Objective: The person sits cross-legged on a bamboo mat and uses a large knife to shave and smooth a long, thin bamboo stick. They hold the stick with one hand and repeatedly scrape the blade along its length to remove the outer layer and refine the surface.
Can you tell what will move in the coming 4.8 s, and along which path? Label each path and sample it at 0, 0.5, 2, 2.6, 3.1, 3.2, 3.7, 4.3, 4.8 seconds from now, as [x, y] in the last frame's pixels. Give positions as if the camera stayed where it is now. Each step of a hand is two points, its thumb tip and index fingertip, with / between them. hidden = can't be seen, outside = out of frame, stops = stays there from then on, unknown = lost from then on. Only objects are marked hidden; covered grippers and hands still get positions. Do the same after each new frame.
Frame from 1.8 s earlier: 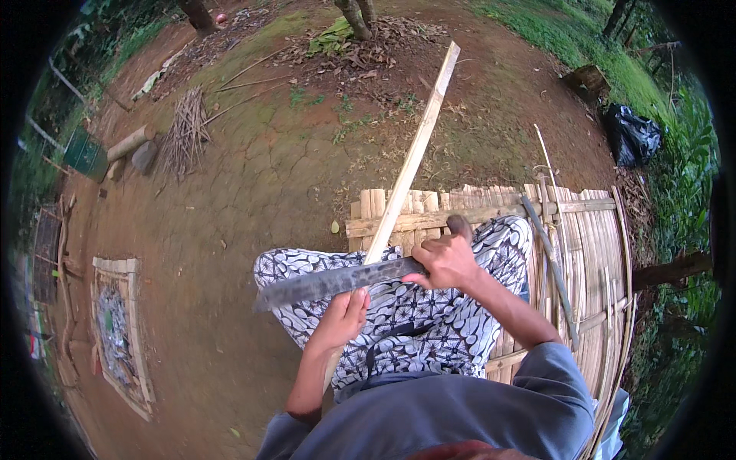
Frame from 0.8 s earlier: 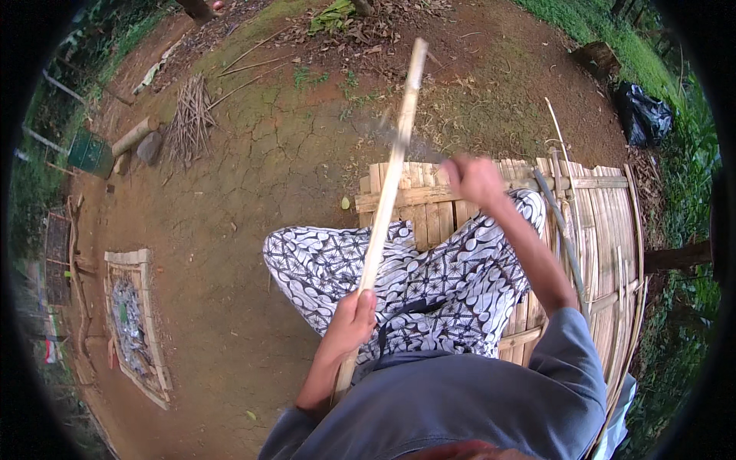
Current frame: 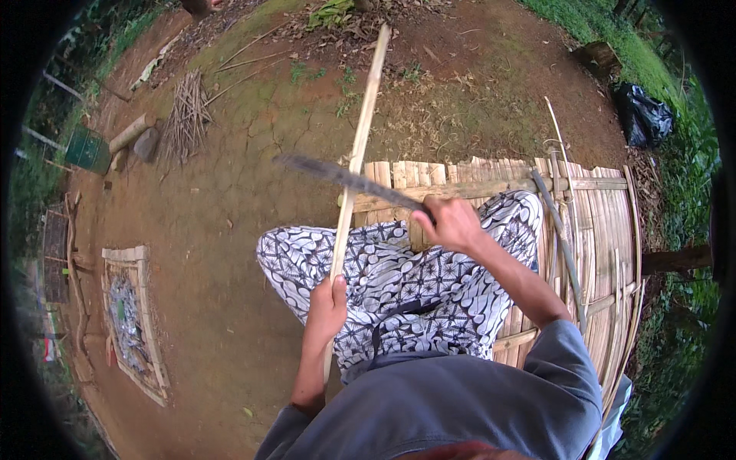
long thin bamboo strip: [346, 207] [369, 202] [444, 238] [352, 225] [376, 195] [378, 198] [392, 189] [372, 190] [360, 197]
large machete knife with wooden handle: [368, 186] [399, 155] [524, 76] [442, 109] [333, 255] [333, 259] [363, 237] [358, 246] [393, 161]
left hand: [343, 277]/[345, 292] [352, 284]/[351, 292] [356, 351]/[351, 351] [324, 283]/[323, 291] [345, 264]/[353, 280] [348, 266]/[358, 281] [357, 278]/[363, 290] [344, 270]/[352, 282] [349, 269]/[356, 279]
right hand: [413, 216]/[431, 217] [434, 186]/[450, 191] [522, 107]/[526, 125] [469, 142]/[477, 154] [377, 264]/[393, 245] [379, 268]/[396, 248] [407, 243]/[423, 235] [406, 253]/[427, 241] [426, 200]/[435, 203]

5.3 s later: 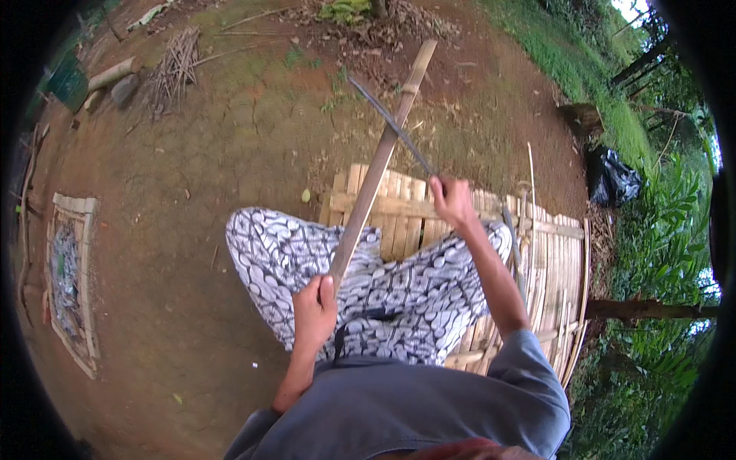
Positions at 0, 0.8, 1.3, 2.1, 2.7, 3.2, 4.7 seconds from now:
long thin bamboo strip: [360, 210] [375, 205] [365, 214] [363, 213] [344, 230] [337, 229] [371, 232]
large machete knife with wooden handle: [404, 136] [323, 279] [325, 276] [324, 281] [363, 219] [387, 157] [435, 118]
left hand: [330, 280]/[332, 291] [333, 267]/[339, 283] [332, 265]/[337, 280] [339, 270]/[340, 279] [325, 284]/[327, 295] [313, 298]/[315, 310] [312, 323]/[309, 330]
right hand: [425, 189]/[427, 202] [373, 282]/[389, 271] [379, 275]/[397, 259] [371, 272]/[392, 256] [395, 240]/[402, 236] [403, 204]/[412, 209] [435, 158]/[437, 177]

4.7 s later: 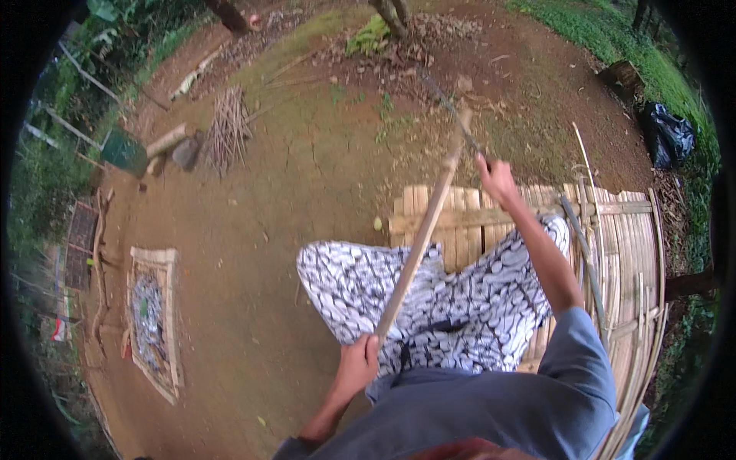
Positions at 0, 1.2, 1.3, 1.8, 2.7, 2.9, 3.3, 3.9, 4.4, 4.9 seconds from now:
long thin bamboo strip: [419, 247] [393, 220] [374, 214] [366, 241] [383, 232] [389, 225] [373, 232] [374, 237] [380, 253] [362, 229]
large machete knife with wooden handle: [460, 124] [480, 138] [474, 142] [452, 138] [401, 183] [361, 276] [381, 187] [372, 212] [426, 129] [416, 132]
left hand: [372, 337]/[370, 344] [365, 288]/[358, 297] [361, 282]/[351, 288] [360, 270]/[363, 285] [362, 294]/[375, 312] [369, 287]/[378, 307] [358, 303]/[363, 320] [357, 316]/[360, 332] [358, 335]/[362, 352] [348, 325]/[353, 344]
right hand: [470, 164]/[480, 181] [486, 154]/[483, 180] [480, 158]/[478, 185] [461, 172]/[461, 195] [428, 209]/[433, 228] [400, 273]/[412, 263] [414, 218]/[425, 230] [413, 231]/[425, 232] [449, 150]/[464, 173] [438, 162]/[448, 173]

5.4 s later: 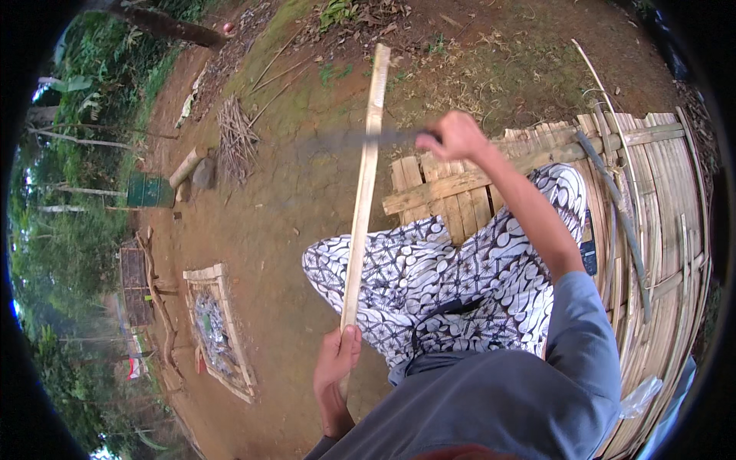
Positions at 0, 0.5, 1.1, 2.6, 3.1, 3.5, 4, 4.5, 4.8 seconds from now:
long thin bamboo strip: [360, 224] [359, 235] [280, 285] [386, 44] [327, 129] [351, 173] [356, 182] [355, 194] [344, 212]
large machete knife with wooden handle: [379, 137] [407, 98] [431, 73] [419, 138] [435, 94] [355, 198] [353, 185] [347, 230] [363, 137]
left hand: [349, 327]/[357, 342] [348, 345]/[354, 361] [289, 289]/[277, 292] [406, 154]/[400, 142] [345, 186]/[346, 182] [359, 226]/[363, 226] [354, 252]/[354, 251] [346, 268]/[347, 270] [338, 275]/[338, 277]
right hand: [419, 135]/[439, 138] [431, 108]/[453, 121] [440, 117]/[459, 127] [402, 188]/[415, 172] [415, 144]/[435, 154] [394, 211]/[413, 196] [397, 203]/[411, 200] [393, 214]/[403, 201] [399, 171]/[415, 183]

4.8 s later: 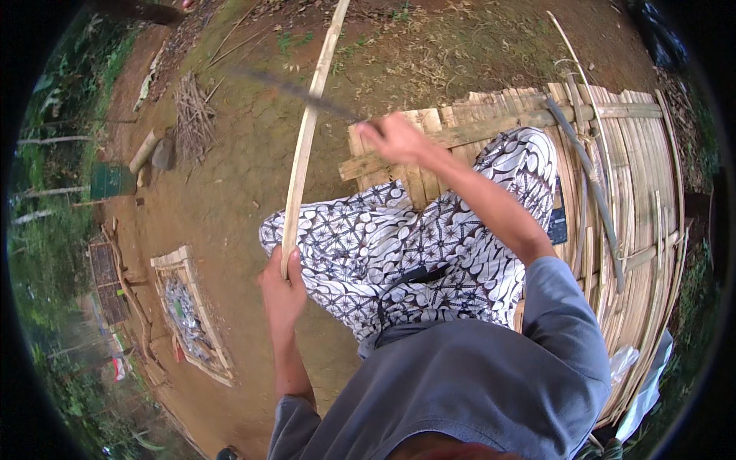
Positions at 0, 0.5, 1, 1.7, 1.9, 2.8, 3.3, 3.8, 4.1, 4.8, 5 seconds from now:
long thin bamboo strip: [297, 182] [312, 194] [302, 182] [300, 179] [304, 188] [318, 198] [336, 215] [347, 207] [356, 209] [314, 213] [325, 210]
large machete knife with wooden handle: [316, 101] [322, 112] [303, 222] [287, 200] [300, 166] [305, 232] [317, 257] [339, 218] [364, 88] [307, 262] [324, 219]
left hand: [294, 250]/[295, 251] [305, 263]/[305, 263] [294, 241]/[307, 242] [295, 241]/[311, 250] [297, 256]/[308, 268] [306, 259]/[317, 271] [316, 281]/[328, 295] [319, 293]/[330, 307] [332, 300]/[341, 312] [306, 276]/[326, 288] [310, 279]/[330, 293]
right hand: [355, 134]/[373, 147] [358, 134]/[383, 152] [349, 219]/[365, 199] [343, 197]/[362, 187] [351, 166]/[375, 166] [358, 225]/[382, 210] [364, 225]/[393, 206] [386, 202]/[414, 184] [403, 122]/[428, 142] [352, 278]/[380, 253] [365, 233]/[397, 217]

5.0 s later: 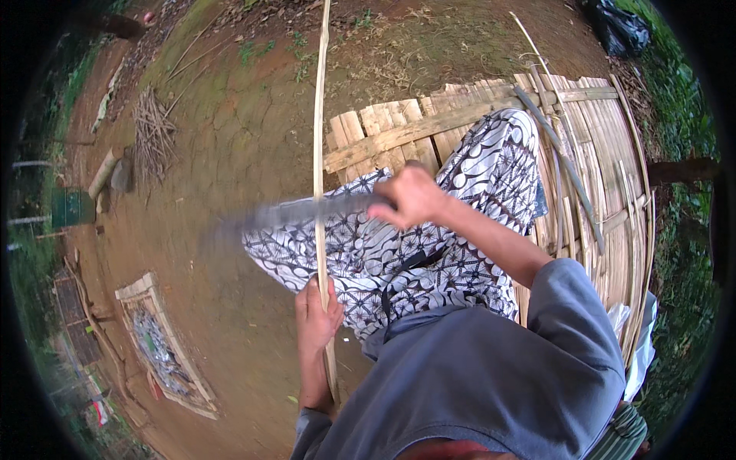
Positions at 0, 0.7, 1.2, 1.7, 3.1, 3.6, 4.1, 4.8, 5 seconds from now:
long thin bamboo strip: [319, 198] [329, 203] [336, 209] [321, 172] [332, 188] [378, 178] [390, 156] [357, 165] [374, 160]
large machete knife with wooden handle: [316, 208] [314, 235] [325, 162] [336, 190] [325, 280] [335, 105] [378, 91] [369, 64] [381, 58]
left hand: [308, 276]/[331, 289] [317, 281]/[339, 297] [325, 290]/[345, 303] [340, 257]/[343, 260] [354, 278]/[349, 270] [376, 303]/[365, 295] [374, 255]/[374, 266] [356, 266]/[361, 284] [363, 267]/[367, 285]
right hand: [365, 217]/[391, 202] [367, 224]/[385, 205] [371, 178]/[395, 174] [384, 199]/[403, 173] [371, 249]/[384, 224] [394, 167]/[403, 151] [386, 186]/[393, 189] [393, 138]/[403, 119] [387, 132]/[395, 127]

